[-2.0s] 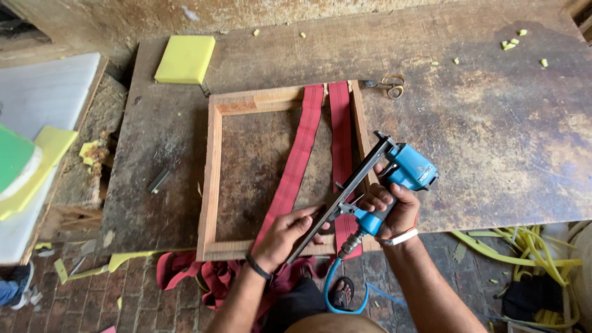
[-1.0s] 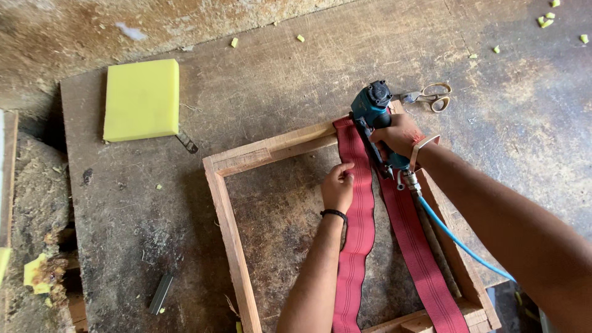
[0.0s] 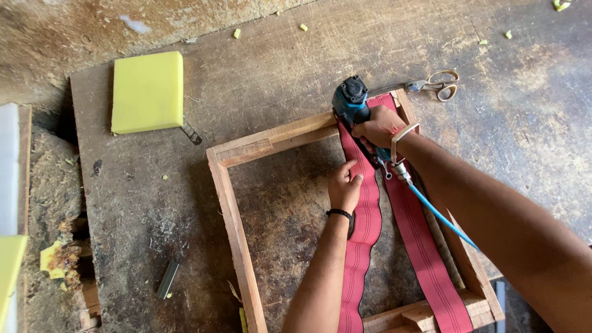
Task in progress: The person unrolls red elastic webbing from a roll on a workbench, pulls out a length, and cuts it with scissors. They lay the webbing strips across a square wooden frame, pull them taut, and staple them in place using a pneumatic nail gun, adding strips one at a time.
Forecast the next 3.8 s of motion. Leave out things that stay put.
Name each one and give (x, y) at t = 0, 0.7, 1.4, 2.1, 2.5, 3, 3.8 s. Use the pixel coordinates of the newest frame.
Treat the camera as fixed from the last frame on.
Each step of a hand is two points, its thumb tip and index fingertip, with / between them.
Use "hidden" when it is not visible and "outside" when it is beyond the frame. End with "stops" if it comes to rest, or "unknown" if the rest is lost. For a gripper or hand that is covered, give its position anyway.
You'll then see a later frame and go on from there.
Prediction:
blue pneumatic staple gun: (359, 118) (480, 173) (478, 192) stops
square wooden frame: (345, 231) (345, 231) (355, 237) (342, 222) (370, 258) (359, 260) (440, 314)
red elastic webbing strip: (414, 227) (414, 227) (451, 222) (445, 219) (441, 248) (478, 269) outside
red elastic webbing strip: (364, 217) (333, 221) stops
left hand: (360, 173)/(355, 159) (395, 215)/(373, 204) (417, 191)/(424, 185) (426, 274)/(436, 282) (425, 296)/(436, 311) (408, 222)/(418, 231) outside
right hand: (357, 134)/(361, 138) (469, 194)/(476, 165) (449, 303)/(430, 254) (423, 268)/(413, 237) (438, 294)/(427, 268) (422, 281)/(408, 239) outside

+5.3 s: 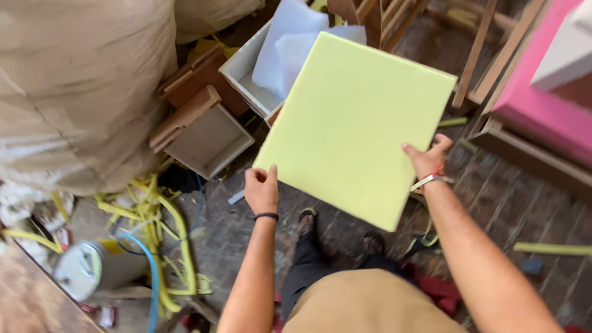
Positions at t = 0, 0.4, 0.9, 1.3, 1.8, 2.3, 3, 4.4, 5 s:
box topped with yellow foam: (356, 130) (367, 137) (411, 97) (431, 81) (422, 33) hidden hidden hidden hidden
left hand: (278, 167)/(271, 173) (288, 159)/(283, 158) (330, 90)/(323, 88) (342, 79)/(335, 73) (303, 110)/(296, 111) (246, 307)/(245, 305) outside outside outside
right hand: (406, 144)/(429, 140) (415, 156)/(419, 165) (458, 120)/(462, 133) (477, 102)/(495, 114) (320, 55)/(321, 46) (204, 276)/(185, 281) outside outside outside

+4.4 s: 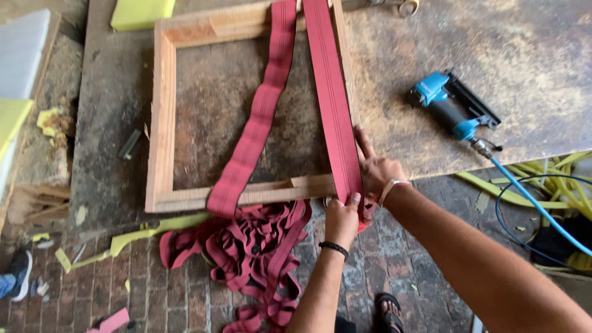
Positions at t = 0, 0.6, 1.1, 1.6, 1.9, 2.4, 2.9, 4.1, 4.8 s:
blue pneumatic staple gun: (453, 105) (453, 105) (453, 105) (445, 98) (417, 184) (387, 222) (370, 224) (340, 97) (351, 73)
square wooden frame: (254, 106) (250, 117) (249, 120) (249, 120) (249, 120) (249, 120) (249, 120) (249, 120) (252, 111)
red elastic webbing strip: (333, 102) (325, 115) (325, 105) (327, 113) (325, 118) (328, 126) (329, 127) (296, 65) (296, 65)
red elastic webbing strip: (264, 106) (264, 106) (264, 106) (264, 106) (264, 106) (264, 106) (264, 106) (264, 106) (284, 98)
left hand: (359, 191)/(368, 205) (343, 199)/(350, 212) (350, 204)/(353, 213) (350, 206)/(353, 214) (353, 211)/(356, 218) (363, 210)/(366, 212) (365, 207)/(366, 206) (272, 144)/(263, 134) (297, 124)/(306, 123)
right hand: (366, 183)/(356, 142) (358, 191)/(347, 132) (370, 198)/(391, 146) (442, 134)/(455, 93) (415, 210)/(413, 194) (388, 248)/(399, 252) (373, 249)/(387, 251) (347, 133)/(338, 108) (330, 203)/(330, 145)

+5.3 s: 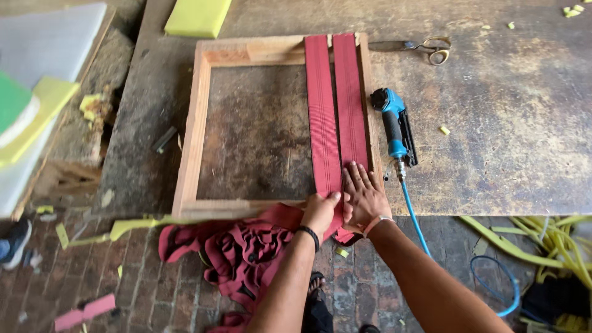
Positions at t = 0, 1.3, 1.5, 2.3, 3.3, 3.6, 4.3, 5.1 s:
blue pneumatic staple gun: (395, 125) (395, 125) (387, 124) (354, 155) (354, 155) (354, 155) (354, 155) (355, 176)
square wooden frame: (280, 125) (278, 134) (278, 134) (278, 134) (272, 135) (271, 136) stops
red elastic webbing strip: (323, 120) (321, 133) (322, 134) (318, 122) (315, 119) (315, 117) (309, 125) (316, 141)
left hand: (338, 192)/(347, 199) (339, 230)/(339, 239) (341, 234)/(341, 242) (339, 229)/(340, 234) (336, 232)/(339, 247) (335, 234)/(340, 250) (336, 229)/(337, 233) (344, 238)/(344, 247)
right hand: (346, 208)/(347, 164) (385, 154)/(401, 135) (381, 141)/(416, 116) (340, 218)/(342, 172) (349, 222)/(316, 175) (345, 222)/(318, 174) (346, 222)/(318, 177) (363, 197)/(369, 165)

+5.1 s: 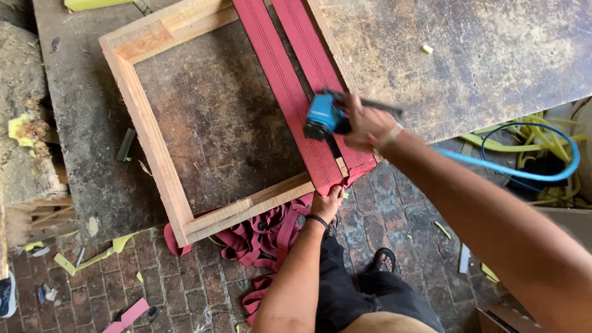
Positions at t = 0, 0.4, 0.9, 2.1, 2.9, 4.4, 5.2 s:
blue pneumatic staple gun: (342, 117) (392, 190) (376, 198) (357, 200) (405, 169) (410, 54) (410, 54)
large brass-handled scissors: hidden hidden hidden hidden hidden outside (418, 165)
red elastic webbing strip: (319, 69) (319, 69) (319, 69) (319, 69) (319, 69) (319, 69) (319, 104)
red elastic webbing strip: (287, 88) (292, 88) (294, 93) (303, 96) (295, 86) (276, 103) (276, 103)
left hand: (343, 181)/(344, 189) (346, 180)/(348, 185) (348, 181)/(350, 190) (351, 181)/(353, 183) (329, 202)/(327, 199) (322, 147)/(321, 140) (345, 197)/(340, 197)
right hand: (353, 135)/(350, 99) (385, 206)/(389, 205) (372, 219)/(381, 222) (360, 220)/(371, 217) (408, 194)/(408, 166) (370, 18)/(377, 26) (453, 176)/(442, 160)

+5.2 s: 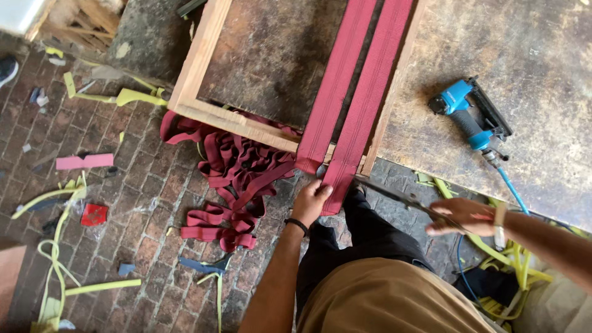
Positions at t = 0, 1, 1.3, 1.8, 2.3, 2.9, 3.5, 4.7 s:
large brass-handled scissors: (407, 201) (378, 183) (369, 179) (383, 181) (349, 169) (335, 163) (458, 29) (457, 46)
red elastic webbing strip: (372, 83) (371, 78) (373, 73) (374, 64) stops
red elastic webbing strip: (337, 79) (337, 79) (337, 79) (337, 79) (335, 73) (342, 58) stops
long loose red webbing: (236, 171) (236, 171) (236, 171) (236, 171) (237, 171) (241, 176) (222, 155) (254, 52)
left hand: (332, 188)/(328, 187) (330, 188)/(319, 179) (329, 188)/(320, 180) (300, 166)/(285, 163) (302, 167)/(297, 168) (296, 179)/(292, 178) (169, 92)/(167, 93) outside
right hand: (427, 229)/(427, 215) (399, 206)/(410, 206) (379, 203)/(386, 199) (404, 206)/(412, 205) (363, 190)/(373, 188) (358, 179)/(361, 179) (432, 43)/(434, 56) (298, 94)/(300, 91)

